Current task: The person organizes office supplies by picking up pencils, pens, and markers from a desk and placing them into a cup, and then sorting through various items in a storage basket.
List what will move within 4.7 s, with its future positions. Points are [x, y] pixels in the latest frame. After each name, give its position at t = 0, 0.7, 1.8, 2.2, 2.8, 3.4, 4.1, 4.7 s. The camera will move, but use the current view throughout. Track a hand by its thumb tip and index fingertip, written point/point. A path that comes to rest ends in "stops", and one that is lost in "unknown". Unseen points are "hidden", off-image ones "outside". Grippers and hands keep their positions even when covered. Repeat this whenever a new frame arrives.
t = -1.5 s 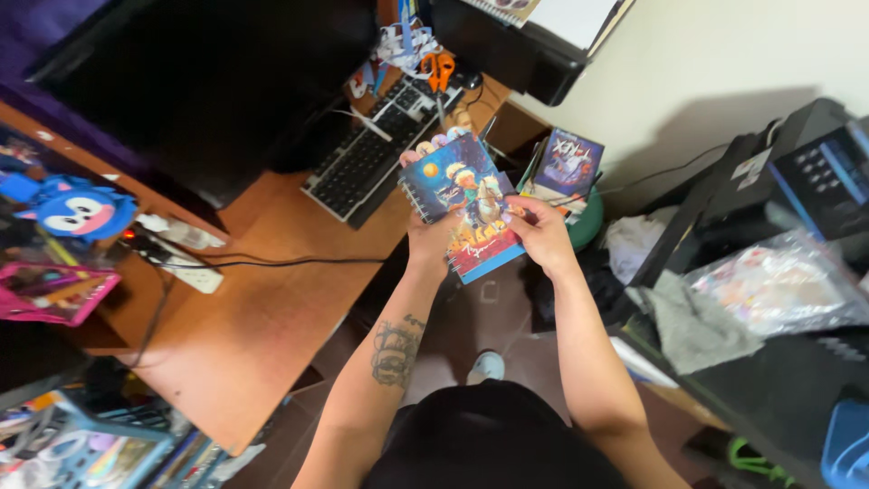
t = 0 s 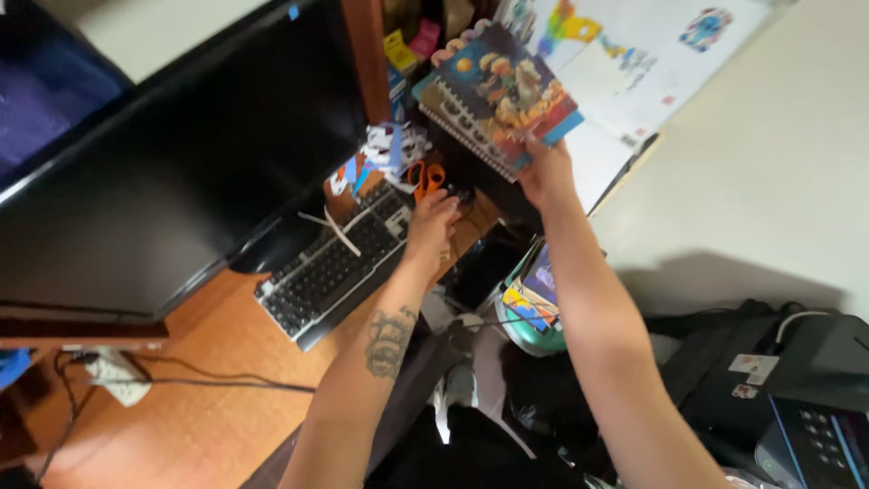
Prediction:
illustrated spiral notebook: [502, 95] [495, 109] [493, 138] [493, 138] [493, 138] [493, 138] hidden hidden
orange-handled scissors: [426, 187] [421, 192] [426, 220] [431, 218] [416, 254] [368, 371] outside outside
small wooden stamp: [437, 249] [437, 249] [440, 274] [452, 259] [444, 313] [366, 446] outside outside
left hand: [453, 204]/[446, 190] [419, 239]/[418, 235] [417, 265]/[421, 264] [419, 281]/[423, 279] [400, 365]/[404, 356] outside outside outside
right hand: [530, 138]/[537, 119] [520, 149]/[569, 127] [432, 277]/[436, 257] [449, 268]/[458, 255] [446, 340]/[432, 329] outside outside outside

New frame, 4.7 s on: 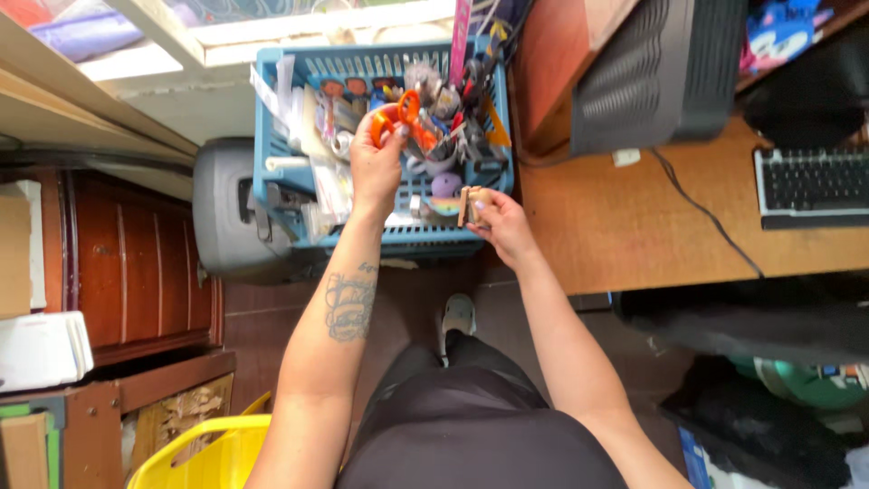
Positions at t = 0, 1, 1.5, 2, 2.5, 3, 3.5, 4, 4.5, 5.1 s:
orange-handled scissors: [407, 125] [456, 156] [462, 165] [445, 167] [443, 151] [460, 145] stops
small wooden stamp: [474, 205] [507, 191] [496, 195] [488, 200] [478, 215] [459, 226] [460, 226] [458, 232] [503, 208] [661, 180]
left hand: [405, 126]/[399, 106] [469, 155]/[460, 144] [468, 156]/[470, 141] [449, 168]/[446, 149] [448, 170]/[439, 143] [463, 232]/[450, 225] [467, 230]/[449, 229] [463, 236]/[445, 237] [530, 231]/[530, 222] [754, 316]/[760, 309]
right hand: [477, 203]/[472, 194] [505, 201]/[504, 183] [499, 202]/[495, 189] [491, 206]/[488, 195] [482, 222]/[485, 211] [468, 247]/[466, 231] [489, 246]/[489, 233] [494, 249]/[497, 240] [581, 238]/[582, 233] [780, 324]/[778, 320]

